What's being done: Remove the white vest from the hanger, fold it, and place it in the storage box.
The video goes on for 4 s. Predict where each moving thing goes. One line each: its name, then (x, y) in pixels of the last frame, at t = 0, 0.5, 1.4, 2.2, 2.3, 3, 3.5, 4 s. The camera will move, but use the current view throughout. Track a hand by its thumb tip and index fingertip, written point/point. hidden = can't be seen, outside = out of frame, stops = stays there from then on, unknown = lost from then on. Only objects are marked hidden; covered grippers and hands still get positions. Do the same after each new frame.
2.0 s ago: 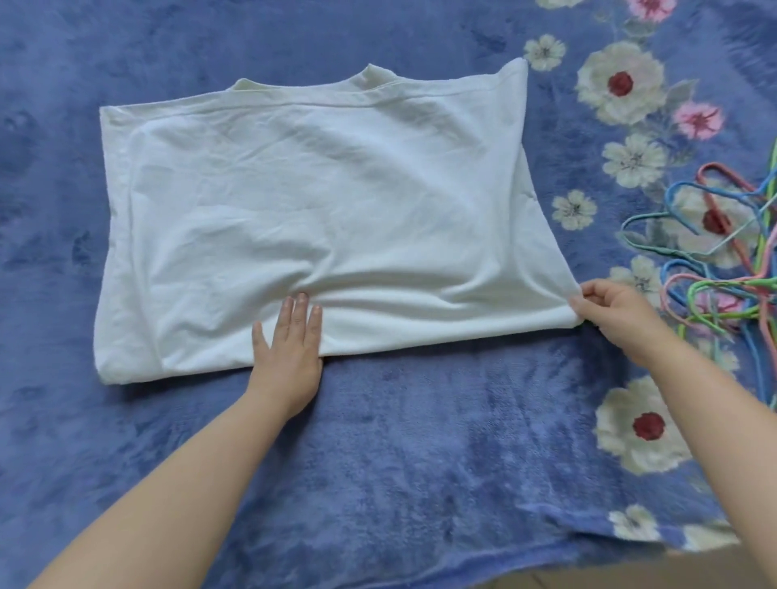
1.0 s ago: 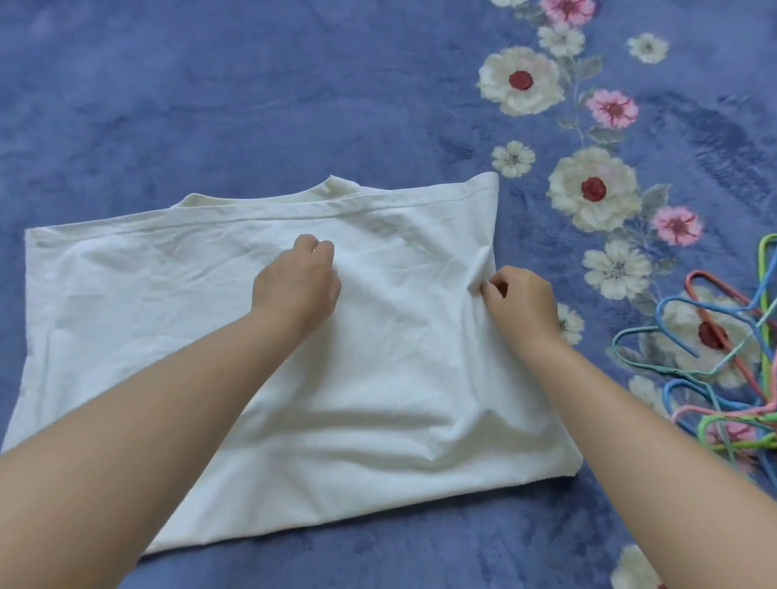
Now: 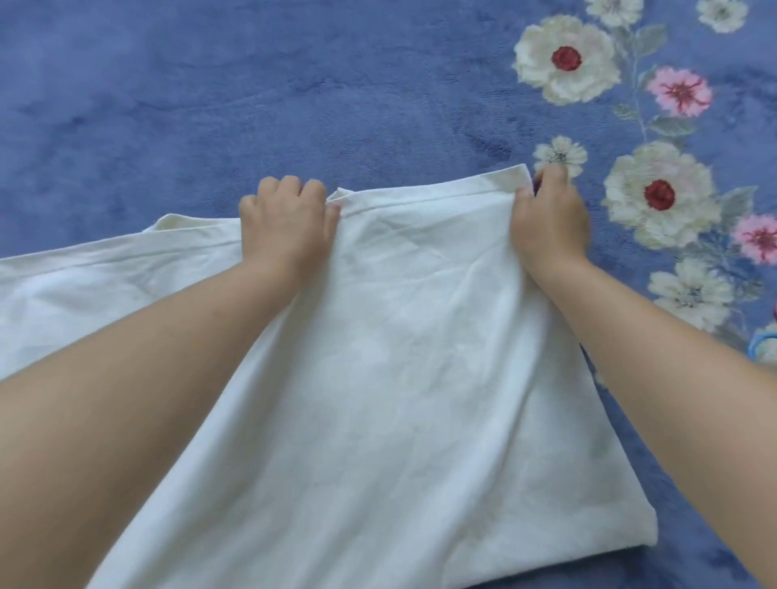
white vest: (328, 395) (297, 408) (257, 408) (261, 427) (251, 451) (291, 396) (423, 419) (427, 470)
left hand: (330, 193)/(310, 197) (60, 294)/outside (6, 479)/outside outside outside (405, 372)/(425, 319) (506, 261)/(507, 257) (440, 217)/(442, 219)
right hand: (526, 184)/(537, 176) (353, 278)/(379, 236) (199, 444)/(227, 357) outside/(306, 528) outside/(292, 533) (575, 521)/(559, 468) (560, 475)/(580, 480) (624, 558)/(587, 535)

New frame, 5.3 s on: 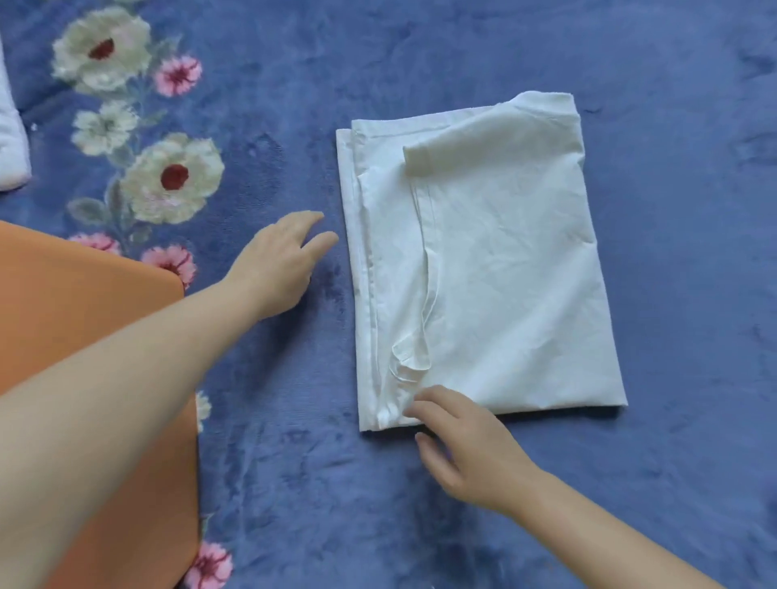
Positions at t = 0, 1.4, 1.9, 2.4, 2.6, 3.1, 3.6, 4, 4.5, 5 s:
white vest: (483, 267) (469, 266) (462, 259) (463, 263) (466, 270) (487, 280) (475, 277) (467, 277) (469, 279) (462, 281)
left hand: (295, 261)/(328, 234) (351, 184)/(354, 181) (335, 324)/(395, 306) (354, 334)/(420, 332) (354, 356)/(433, 332) (380, 346)/(405, 324) (384, 244)/(376, 271) (344, 231)/(352, 254) (370, 194)/(362, 194) (350, 187)/(330, 206)
right hand: (424, 430)/(408, 415) (399, 416)/(378, 365) (614, 331)/(539, 305) (587, 326)/(526, 307) (604, 335)/(541, 318) (611, 292)/(564, 291) (579, 223)/(582, 246) (582, 188)/(597, 214) (547, 220)/(541, 199) (543, 187)/(552, 202)

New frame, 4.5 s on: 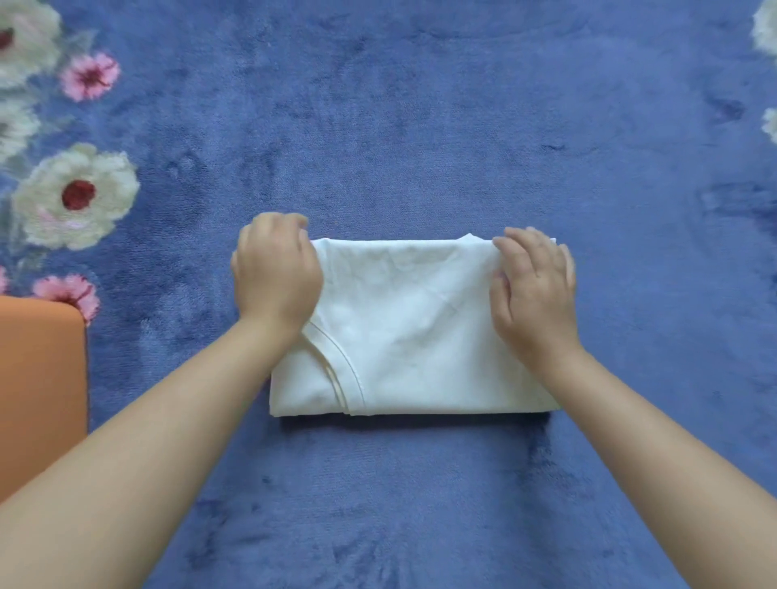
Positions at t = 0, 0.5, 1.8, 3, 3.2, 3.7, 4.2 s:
white vest: (413, 328) (409, 325) (342, 401) outside outside outside outside
left hand: (302, 229)/(299, 224) (288, 215)/(267, 232) (141, 394)/(200, 393) outside outside outside outside
right hand: (500, 268)/(496, 241) (500, 227)/(510, 243) (507, 393)/(454, 320) outside outside outside outside

